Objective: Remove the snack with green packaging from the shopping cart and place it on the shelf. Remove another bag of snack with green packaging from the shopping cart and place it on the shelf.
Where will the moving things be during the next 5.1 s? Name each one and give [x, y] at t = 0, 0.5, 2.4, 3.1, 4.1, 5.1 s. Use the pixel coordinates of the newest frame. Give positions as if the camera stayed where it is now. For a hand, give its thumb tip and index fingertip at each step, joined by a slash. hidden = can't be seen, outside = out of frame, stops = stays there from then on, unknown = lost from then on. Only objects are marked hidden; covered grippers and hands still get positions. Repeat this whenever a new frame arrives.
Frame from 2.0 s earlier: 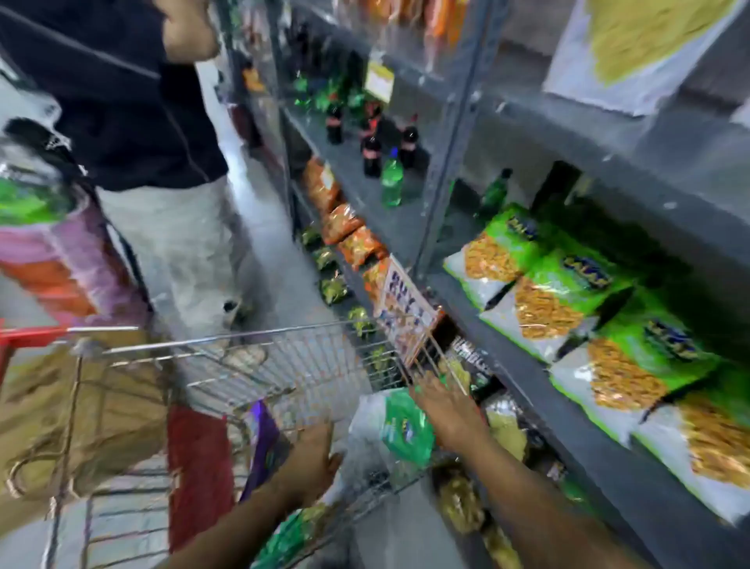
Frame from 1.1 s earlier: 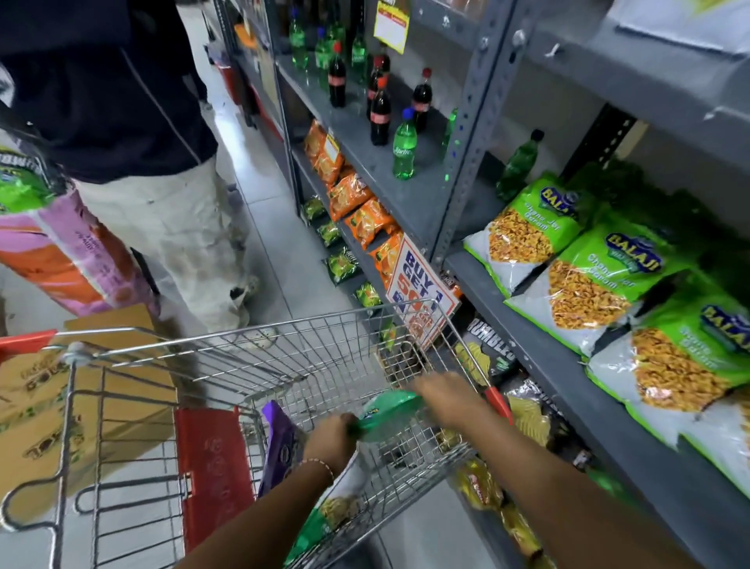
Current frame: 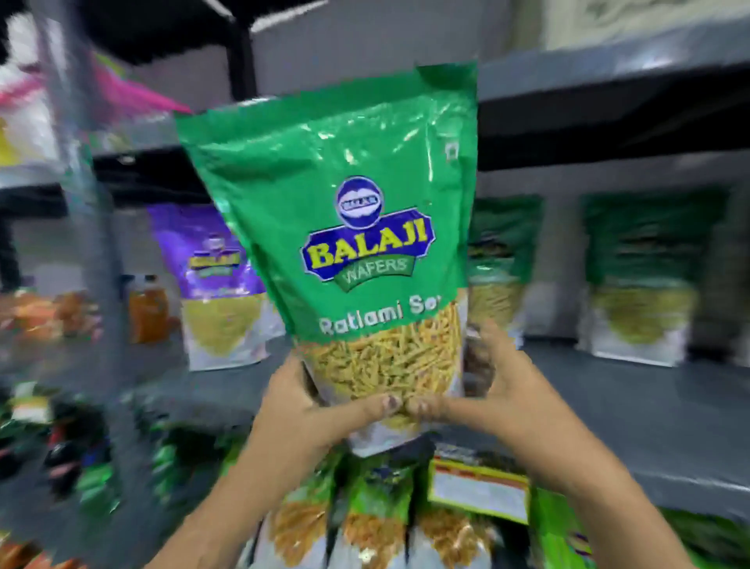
green Balaji Ratlami Sev bag: [357, 258] [593, 300] hidden hidden [636, 293] [636, 293]
green Balaji Ratlami Sev bag: hidden hidden outside outside [442, 300] hidden
left hand: [388, 424]/[356, 361] [637, 384]/[589, 333] outside outside [419, 356]/[416, 338] outside
right hand: [406, 413]/[431, 319] [643, 381]/[678, 332] outside outside [448, 358]/[473, 320] outside

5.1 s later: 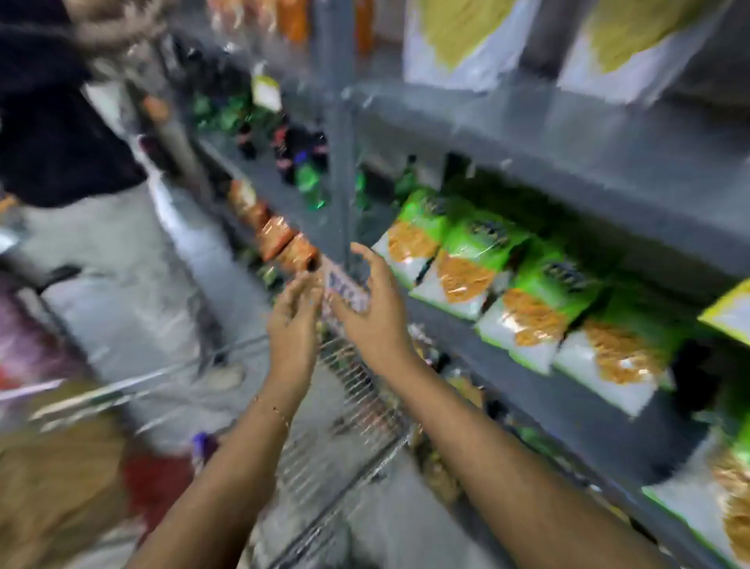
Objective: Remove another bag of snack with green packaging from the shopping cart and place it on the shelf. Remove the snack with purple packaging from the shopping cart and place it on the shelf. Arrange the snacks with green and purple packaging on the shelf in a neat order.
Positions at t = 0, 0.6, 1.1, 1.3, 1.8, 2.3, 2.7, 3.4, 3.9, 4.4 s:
purple Balaji Aloo Sev bag: [204, 447] [216, 473] [248, 367] [302, 240] outside outside stops
left hand: [318, 296]/[315, 283] [213, 494]/[212, 497] [215, 338]/[233, 333] [227, 196]/[167, 129] [535, 104]/[538, 7] [585, 56]/outside outside outside outside outside
right hand: [333, 300]/[354, 255] [252, 483]/[245, 441] [263, 426]/[272, 382] [299, 327]/[323, 289] [599, 50]/[665, 3] [707, 47]/outside unknown

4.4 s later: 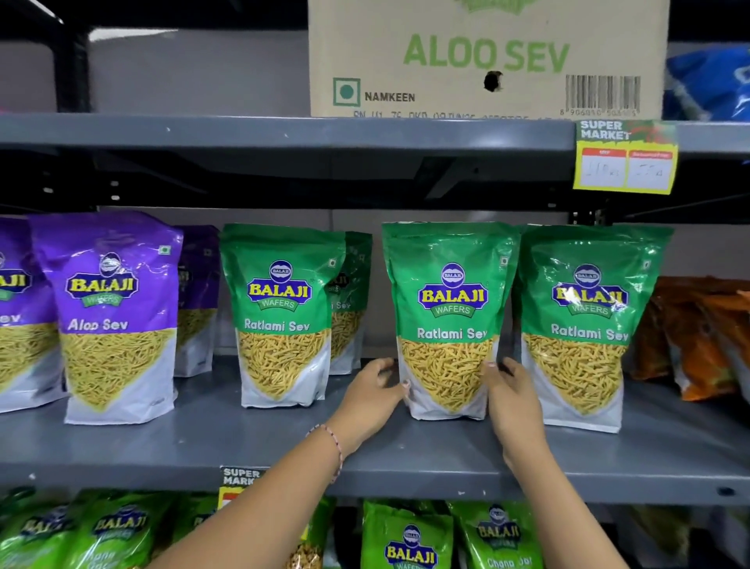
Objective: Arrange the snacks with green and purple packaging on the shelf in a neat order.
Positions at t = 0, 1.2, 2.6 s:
green Balaji Ratlami Sev bag: [281, 316] [310, 319] [313, 320]
left hand: [407, 383]/[400, 361] [254, 294]/[258, 300] [58, 354]/[73, 355]
right hand: [491, 360]/[499, 352] [365, 391]/[351, 395] [124, 387]/[177, 351]

